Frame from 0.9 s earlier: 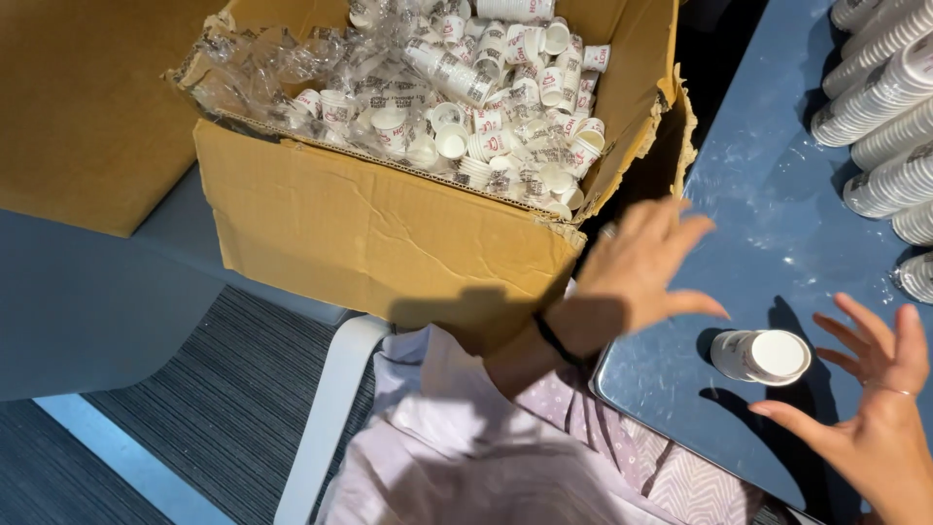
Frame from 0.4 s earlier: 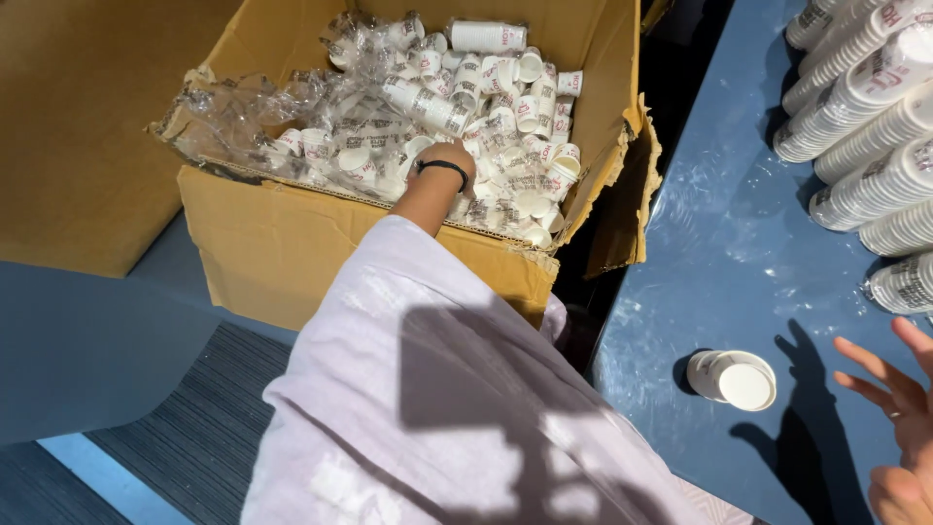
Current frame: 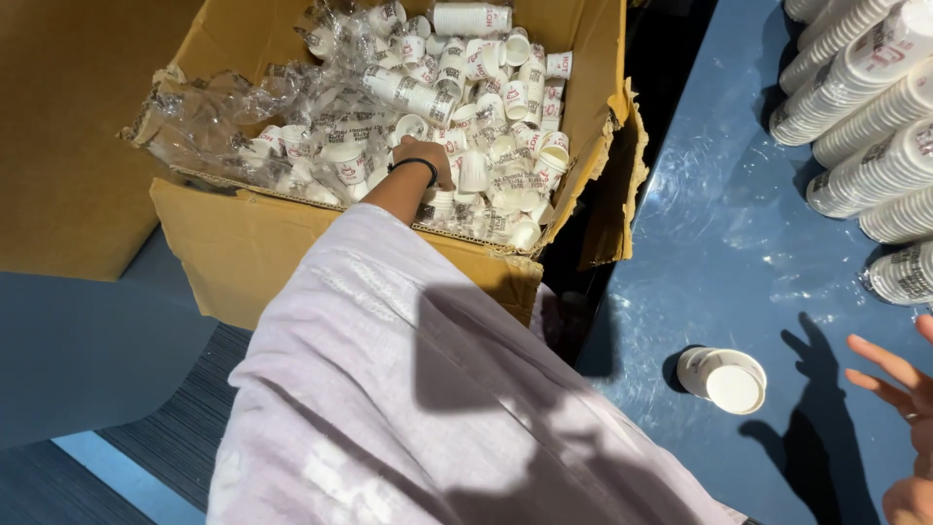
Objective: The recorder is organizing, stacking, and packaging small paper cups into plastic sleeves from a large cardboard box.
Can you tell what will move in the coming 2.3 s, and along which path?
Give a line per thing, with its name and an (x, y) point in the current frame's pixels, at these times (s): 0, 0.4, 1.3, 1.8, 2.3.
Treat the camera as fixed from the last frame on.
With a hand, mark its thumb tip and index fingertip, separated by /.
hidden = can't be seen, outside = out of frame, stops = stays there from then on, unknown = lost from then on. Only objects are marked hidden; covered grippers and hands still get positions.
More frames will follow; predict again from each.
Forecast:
small stack of white printed paper cups: hidden (462, 134) (596, 314) (605, 353) (632, 359)
white printed paper cup: hidden hidden (644, 390) (760, 378) (732, 376)
left hand: (453, 194)/(432, 170) (464, 164)/(440, 143) (589, 356)/(604, 313) (612, 396)/(601, 350) (627, 406)/(623, 354)
right hand: (861, 436)/(888, 360) (874, 439)/(868, 353) (643, 456)/(716, 405) (749, 399)/(795, 379) (754, 395)/(790, 380)

